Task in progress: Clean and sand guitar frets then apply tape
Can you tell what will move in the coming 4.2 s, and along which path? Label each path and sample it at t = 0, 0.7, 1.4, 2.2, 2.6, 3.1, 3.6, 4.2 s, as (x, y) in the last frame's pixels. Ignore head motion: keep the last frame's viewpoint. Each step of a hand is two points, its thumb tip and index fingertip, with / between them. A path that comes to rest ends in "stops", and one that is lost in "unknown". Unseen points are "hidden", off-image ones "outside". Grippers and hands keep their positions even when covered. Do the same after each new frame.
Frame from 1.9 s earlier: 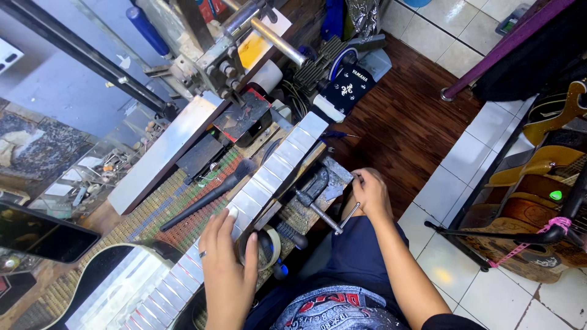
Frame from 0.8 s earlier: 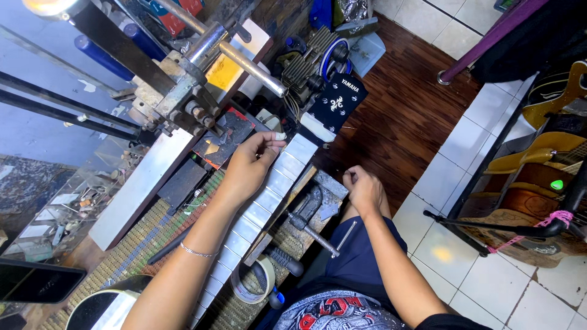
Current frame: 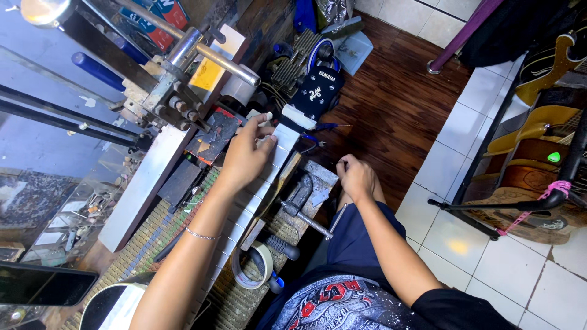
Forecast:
left hand: (271, 139)/(269, 120) (290, 128)/(280, 115) (286, 131)/(284, 129) (285, 125)/(284, 129) (288, 128)/(283, 131) (285, 129)/(281, 135) (285, 129)/(280, 135) (270, 126)/(275, 120)
right hand: (340, 162)/(342, 164) (338, 161)/(339, 163) (353, 169)/(347, 170) (329, 223)/(331, 234) (308, 263)/(317, 266) (309, 269)/(312, 265) (321, 234)/(325, 224) (327, 220)/(317, 221)

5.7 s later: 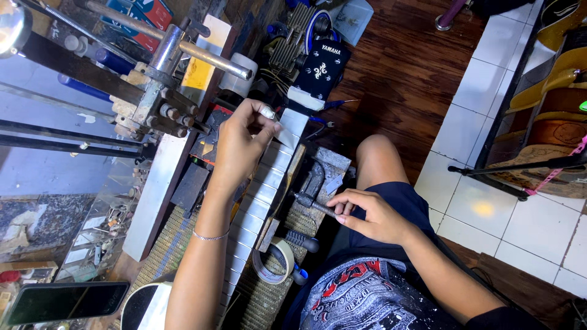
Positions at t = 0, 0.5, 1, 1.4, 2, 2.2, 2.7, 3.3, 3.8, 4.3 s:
wide strip of masking tape: (284, 137) (296, 130) (307, 138) (287, 134) (282, 138) stops
left hand: (279, 128)/(269, 119) (297, 136)/(292, 128) (312, 146)/(308, 140) (275, 124)/(265, 113) (272, 130)/(264, 118) (271, 131)/(263, 119) (271, 134)/(262, 119) (272, 136)/(265, 120) (275, 137)/(276, 120) (271, 129)/(273, 119)
right hand: (337, 218)/(328, 206) (313, 150)/(304, 131) (310, 151)/(313, 150) (302, 140)/(301, 143) (298, 142)/(300, 149) (298, 143)/(300, 151) (301, 143)/(300, 152) (300, 144)/(304, 153) (297, 140)/(302, 149) (290, 121)/(296, 132)

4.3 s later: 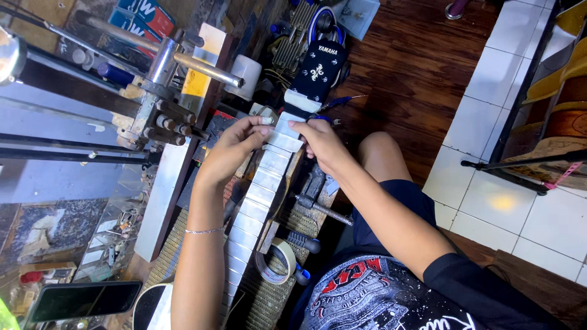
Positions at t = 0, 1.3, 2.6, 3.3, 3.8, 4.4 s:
black Yamaha acoustic guitar: (238, 261) (245, 267) (249, 265) (249, 262) (244, 266) (237, 284)
wide strip of masking tape: (285, 142) (299, 150) stops
narrow strip of masking tape: hidden (294, 161) (294, 161) (294, 164) (295, 161) (282, 212)
left hand: (269, 133)/(271, 123) (283, 154)/(282, 144) (279, 151)/(281, 140) (287, 153)/(285, 144) (286, 155)/(284, 149) (267, 210)/(269, 197)
right hand: (290, 123)/(296, 134) (299, 159)/(300, 150) (303, 155)/(303, 153) (305, 149)/(307, 156) (304, 148)/(311, 156) (306, 154)/(308, 157)

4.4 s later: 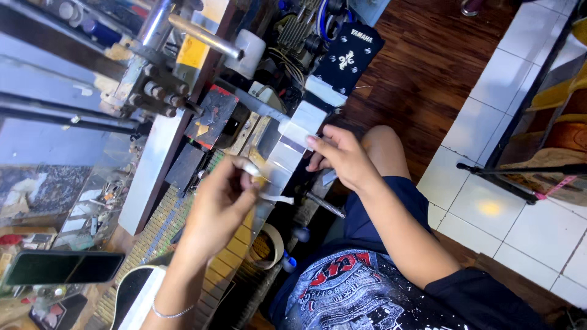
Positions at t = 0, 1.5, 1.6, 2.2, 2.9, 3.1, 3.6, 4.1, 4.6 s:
black Yamaha acoustic guitar: (223, 266) (222, 270) (231, 262) (243, 242) (240, 249) (238, 251) (239, 250) (237, 254) (221, 268)
wide strip of masking tape: (295, 133) (300, 131) (300, 134) (303, 134) (301, 133) (299, 133) (301, 129) (299, 128) (307, 135)
narrow strip of masking tape: (275, 198) (200, 198) stops
left hand: (261, 194)/(263, 181) (244, 144)/(246, 132) (275, 127)/(269, 110) (292, 119)/(282, 107) (292, 127)/(286, 102) (291, 129)/(285, 98) (317, 138)/(290, 92) (315, 136)/(294, 87) (284, 123)/(285, 89)

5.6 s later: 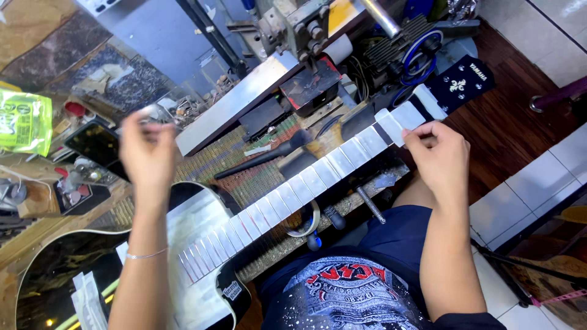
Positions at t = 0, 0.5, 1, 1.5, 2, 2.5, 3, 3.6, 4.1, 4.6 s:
black Yamaha acoustic guitar: (246, 226) (262, 218) (252, 225) (245, 228) (235, 222) (237, 218) (245, 214) stops
left hand: (178, 130)/(175, 117) (109, 146)/(63, 148) (128, 145)/(59, 136) (124, 142)/(48, 143) (338, 170)/(338, 137) (370, 168)/(373, 134) (371, 154)/(390, 130) (371, 151)/(389, 127) stops
right hand: (406, 132)/(408, 143) (412, 135)/(414, 111) (408, 136)/(405, 113) (407, 135)/(403, 112) (410, 134)/(400, 102) (410, 136)/(398, 108) (408, 128)/(399, 104) (404, 122)/(404, 101) (400, 117)/(407, 106) (396, 114)/(408, 107)

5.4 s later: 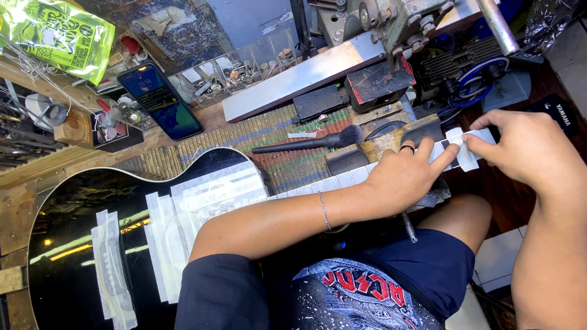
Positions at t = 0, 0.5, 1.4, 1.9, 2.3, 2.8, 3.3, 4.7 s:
right hand: (468, 140)/(478, 131) (469, 142)/(475, 131) (468, 139)/(473, 133) (467, 138)/(470, 134) (466, 136)/(468, 135) stops

